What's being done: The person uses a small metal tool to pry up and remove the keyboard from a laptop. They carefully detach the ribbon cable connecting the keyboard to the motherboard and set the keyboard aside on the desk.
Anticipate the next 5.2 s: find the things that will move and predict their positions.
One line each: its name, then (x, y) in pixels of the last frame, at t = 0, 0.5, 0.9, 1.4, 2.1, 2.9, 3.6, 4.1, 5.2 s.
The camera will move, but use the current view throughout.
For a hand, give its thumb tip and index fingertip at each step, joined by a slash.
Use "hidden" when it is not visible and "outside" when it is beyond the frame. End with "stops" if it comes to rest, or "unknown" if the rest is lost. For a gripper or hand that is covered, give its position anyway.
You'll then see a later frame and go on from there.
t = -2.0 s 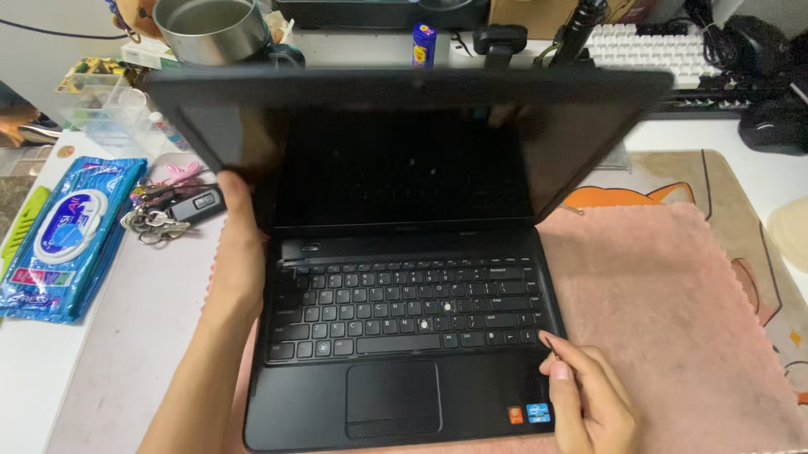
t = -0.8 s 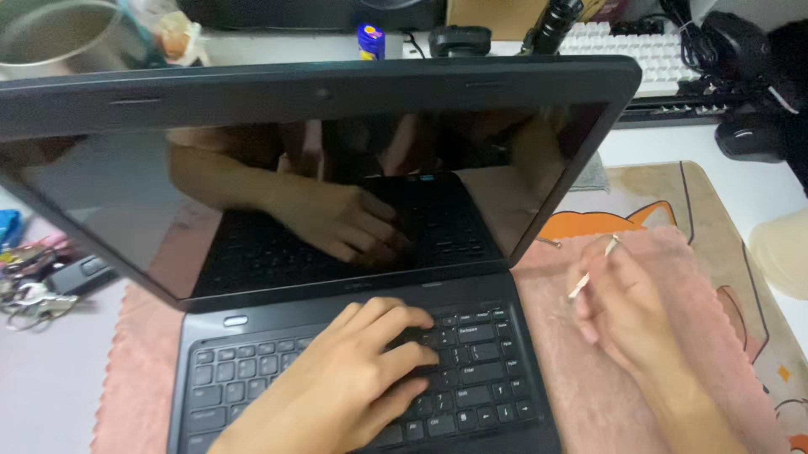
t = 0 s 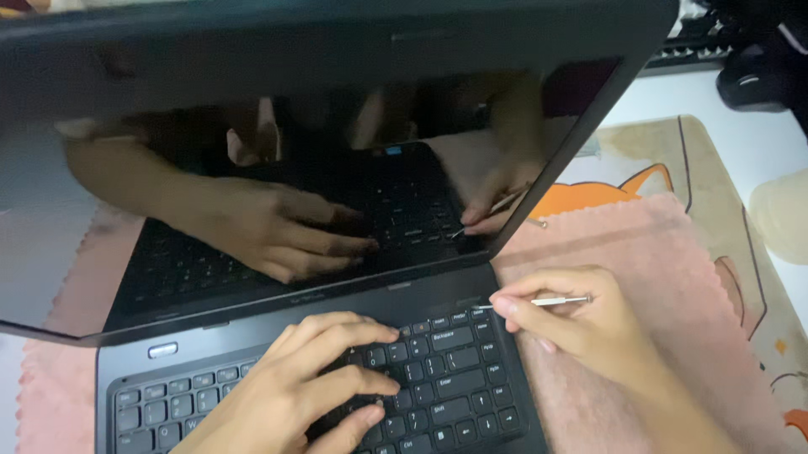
small metal screwdriver: (537, 303) (532, 297) (533, 298) (535, 307) (529, 333) (525, 341) (537, 320) (532, 319) (535, 314)
left hand: (384, 416)/(393, 401) (381, 424)/(394, 407) (382, 426)/(393, 409) (381, 424)/(394, 408) (406, 438)/(402, 361) (405, 429)/(395, 348) (390, 421)/(390, 351) (391, 419)/(391, 350) (391, 426)/(390, 351)
right hand: (502, 307)/(498, 313) (505, 317)/(498, 309) (503, 313)/(503, 318) (504, 315)/(504, 316) (495, 328)/(502, 330) (494, 331)/(496, 336) (505, 328)/(505, 332) (498, 326)/(501, 326) (499, 324)/(499, 328)

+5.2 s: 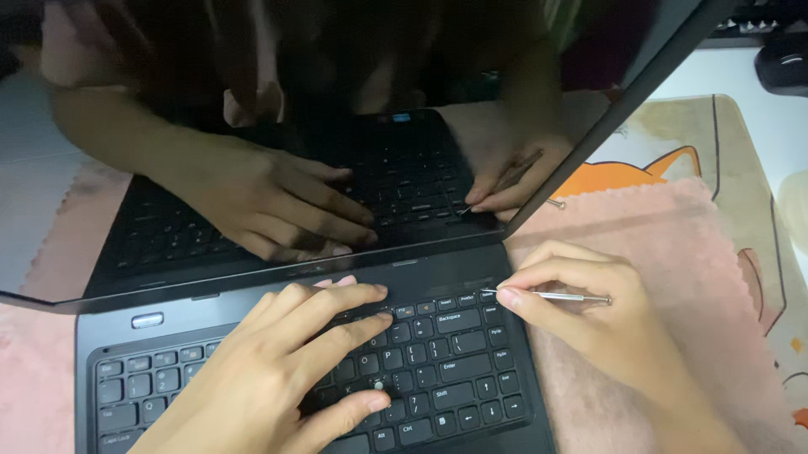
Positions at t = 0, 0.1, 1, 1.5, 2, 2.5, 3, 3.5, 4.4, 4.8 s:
small metal screwdriver: (547, 295) (547, 294) (594, 302) (381, 343) (126, 371) (129, 364) (75, 382) (136, 355) (321, 310) (310, 326)
left hand: (389, 405)/(391, 327) (389, 405)/(391, 327) (332, 405)/(336, 347) outside (25, 374)/(46, 306) (53, 374)/(64, 312) (62, 373)/(65, 320) (54, 363)/(62, 325) (92, 370)/(79, 313) (105, 371)/(92, 307)
right hand: (507, 304)/(507, 308) (507, 302)/(509, 308) (543, 301)/(541, 298) (343, 360)/(346, 368) (80, 386)/(95, 388) (90, 378)/(101, 378) (75, 406)/(79, 393) (92, 378)/(121, 376) (290, 323)/(296, 328) (279, 337)/(288, 347)

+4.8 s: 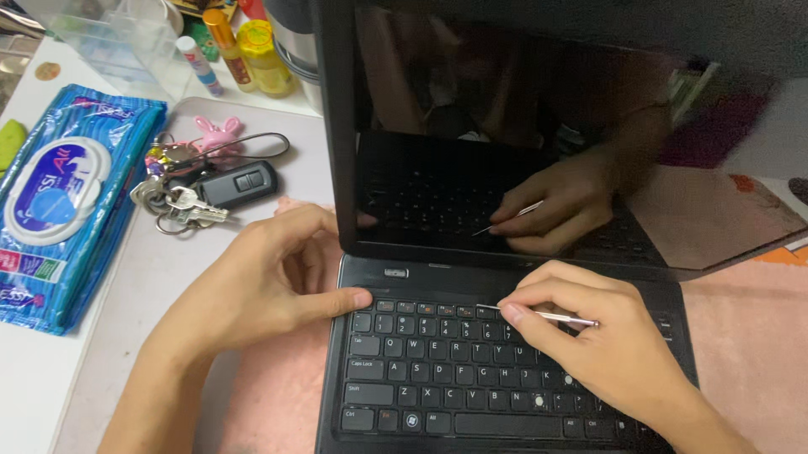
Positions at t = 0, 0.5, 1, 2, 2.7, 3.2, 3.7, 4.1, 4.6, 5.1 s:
small metal screwdriver: (539, 314) (536, 312) (526, 313) (568, 316) (661, 318) (673, 322) (646, 313) (644, 312) (649, 329) (671, 332)
left hand: (369, 308)/(364, 255) (370, 307)/(373, 243) (365, 297)/(353, 269) (356, 277)/(344, 275) (466, 349)/(463, 335) (465, 342)/(465, 329) (460, 337)/(465, 321) (461, 340)/(466, 323) (463, 340)/(465, 323) (513, 368)/(503, 320)
right hand: (508, 317)/(510, 328) (504, 315)/(512, 326) (503, 322)/(509, 331) (533, 318)/(528, 318) (646, 319)/(642, 302) (654, 342)/(651, 324) (631, 321)/(636, 319) (623, 316)/(632, 316) (621, 329)/(636, 332) (607, 360)/(618, 353)

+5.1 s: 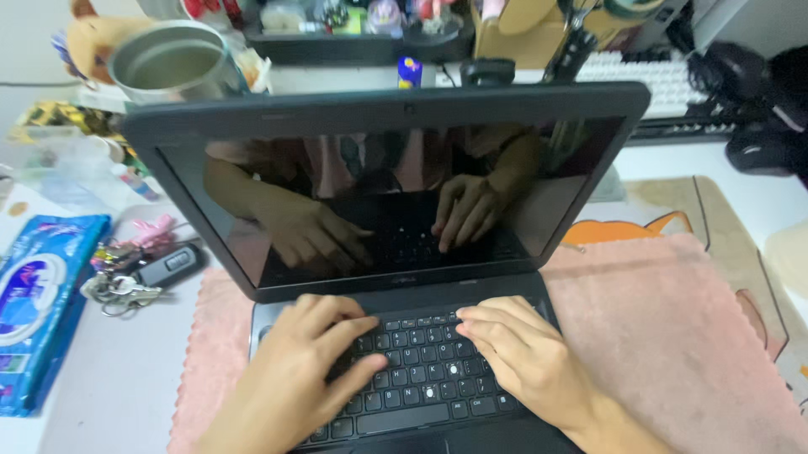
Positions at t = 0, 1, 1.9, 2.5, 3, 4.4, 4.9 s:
small metal screwdriver: (508, 309) (536, 305) (574, 287) (573, 291) (576, 301) (567, 316) (579, 302)
left hand: (385, 363)/(376, 327) (421, 317)/(409, 324) (441, 327)/(422, 324) (431, 321)/(417, 325) (435, 319)/(421, 322) (421, 306)/(412, 331) (435, 320)/(425, 323)
right hand: (466, 343)/(466, 333) (511, 312)/(513, 308) (564, 296)/(568, 295) (563, 303)/(570, 298) (563, 304)/(566, 305) (550, 318)/(555, 318) (563, 308)/(565, 306)

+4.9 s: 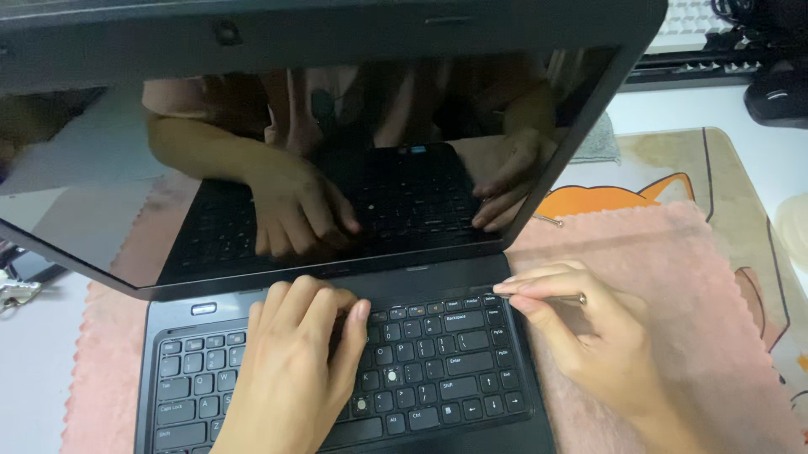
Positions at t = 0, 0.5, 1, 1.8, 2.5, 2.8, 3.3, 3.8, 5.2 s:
small metal screwdriver: (540, 296) (526, 306) (516, 329) (536, 305) (531, 326) (528, 332) (532, 331) hidden (538, 313)
left hand: (366, 318)/(357, 320) (380, 337)/(373, 315) (381, 316)/(368, 320) (374, 309)/(362, 318) (376, 305)/(362, 314) (375, 302)/(364, 316) (391, 341)/(384, 321) (389, 308)/(373, 318) (394, 314)/(371, 324)
right hand: (521, 302)/(523, 302) (511, 311)/(508, 313) (500, 327)/(496, 326) (515, 307)/(519, 311) (506, 327)/(515, 333) (502, 332)/(510, 333) (504, 325)/(518, 333) (502, 334)/(503, 335) (517, 314)/(513, 313)

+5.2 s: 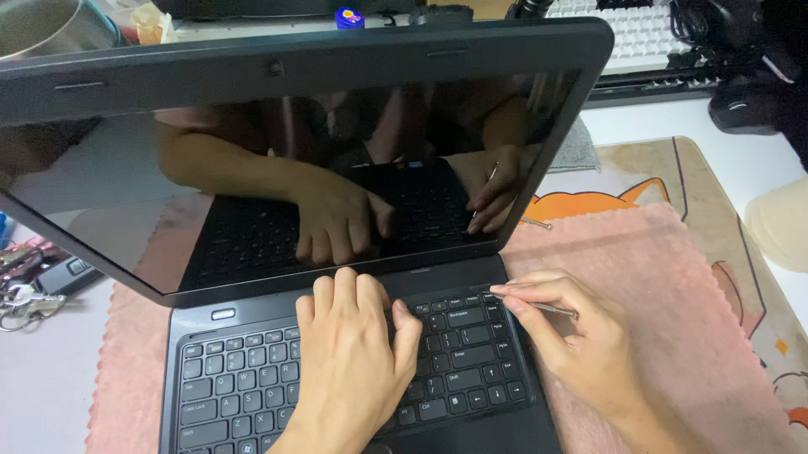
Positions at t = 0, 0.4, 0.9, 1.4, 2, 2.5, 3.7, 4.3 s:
small metal screwdriver: (533, 304) (515, 320) (525, 315) (536, 310) (514, 327) hidden (545, 304) (571, 291)
left hand: (401, 313)/(381, 322) (405, 314)/(383, 322) (403, 315)/(382, 321) (403, 316)/(382, 322) (403, 316)/(383, 322) (431, 334)/(405, 310) (439, 315)/(412, 312) (438, 320)/(413, 312)
right hand: (514, 306)/(510, 305) (500, 315)/(502, 316) (509, 323)/(501, 322) (516, 309)/(512, 309) (500, 322)/(502, 319) (500, 322)/(495, 316) (528, 310)/(513, 305) (550, 294)/(554, 284)

